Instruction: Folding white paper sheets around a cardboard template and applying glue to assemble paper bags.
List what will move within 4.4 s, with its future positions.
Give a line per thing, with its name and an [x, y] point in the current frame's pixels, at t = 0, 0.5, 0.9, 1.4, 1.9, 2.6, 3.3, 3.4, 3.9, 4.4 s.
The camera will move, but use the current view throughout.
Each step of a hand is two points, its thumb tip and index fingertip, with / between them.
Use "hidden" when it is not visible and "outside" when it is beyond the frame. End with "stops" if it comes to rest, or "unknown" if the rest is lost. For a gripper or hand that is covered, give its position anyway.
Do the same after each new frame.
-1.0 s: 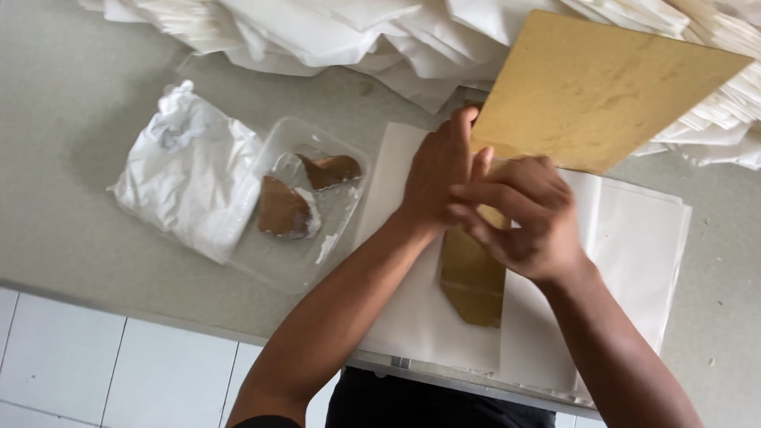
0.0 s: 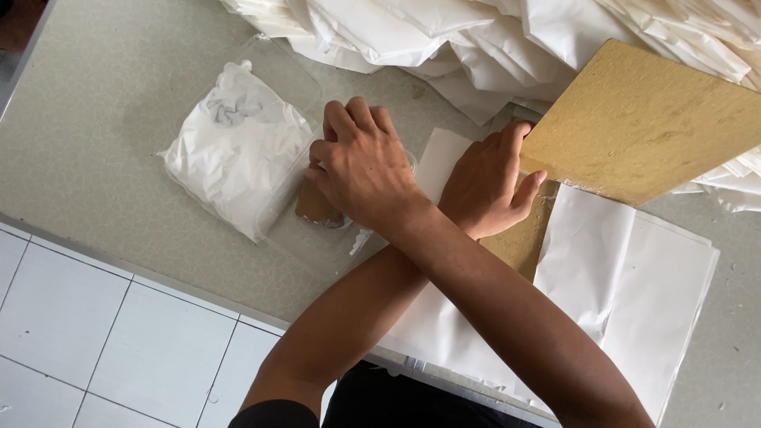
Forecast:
brown cardboard glue spreader: [319, 202] [319, 202] [319, 202] [319, 202] [323, 214] [323, 206] [372, 243] [377, 238] [525, 219] [650, 220]
left hand: [537, 173]/[528, 133] [538, 179]/[528, 135] [543, 172]/[528, 140] [539, 179]/[529, 135] [541, 178]/[526, 137] [542, 173]/[530, 138] [553, 172]/[531, 139] [463, 203]/[537, 153] [550, 177]/[535, 134] [549, 180]/[527, 132]
right hand: [309, 170]/[326, 163] [324, 200]/[332, 195] [363, 204]/[351, 194] [316, 198]/[320, 192] [330, 212]/[332, 206] [323, 202]/[319, 170] [392, 257]/[392, 250] [409, 263]/[401, 244] [537, 234]/[566, 224] [651, 240]/[674, 221]

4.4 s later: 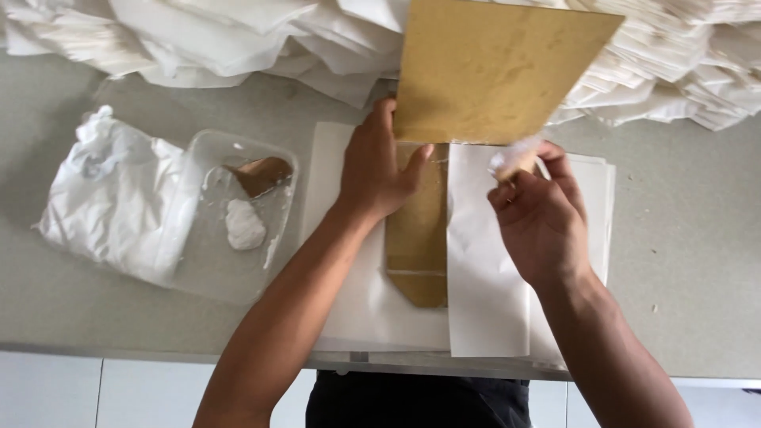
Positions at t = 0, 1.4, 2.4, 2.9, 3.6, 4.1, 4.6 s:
brown cardboard glue spreader: [516, 159] [473, 166] [491, 158] [481, 161] [476, 157] stops
left hand: [429, 145]/[398, 105] [447, 189]/[391, 91] [445, 191]/[394, 90] [429, 176]/[394, 91] [413, 161]/[395, 99] stops
right hand: [521, 178]/[534, 154] [491, 175]/[492, 172] [513, 175]/[498, 162] [487, 178]/[480, 172] [479, 173]/[462, 158] [468, 183]/[459, 171] [461, 189]/[458, 172]

